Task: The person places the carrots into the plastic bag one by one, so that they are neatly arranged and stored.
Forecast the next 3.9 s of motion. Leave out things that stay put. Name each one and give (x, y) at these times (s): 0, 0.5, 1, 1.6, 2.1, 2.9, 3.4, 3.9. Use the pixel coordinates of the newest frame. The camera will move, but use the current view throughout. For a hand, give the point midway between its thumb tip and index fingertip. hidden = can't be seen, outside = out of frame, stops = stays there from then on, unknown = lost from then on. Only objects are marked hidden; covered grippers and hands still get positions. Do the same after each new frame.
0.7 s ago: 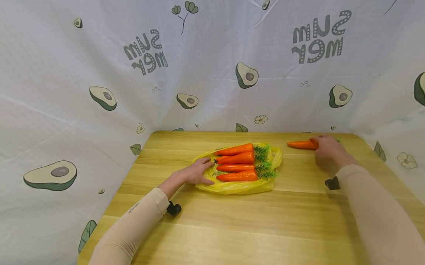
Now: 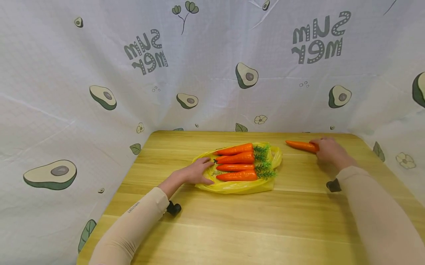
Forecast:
orange carrot: (305, 146) (306, 147) (300, 145) (287, 140) (269, 144) (238, 164) (234, 167) (234, 168)
right hand: (325, 148) (326, 149) (318, 147) (303, 142) (287, 146) (259, 164) (252, 167) (253, 168)

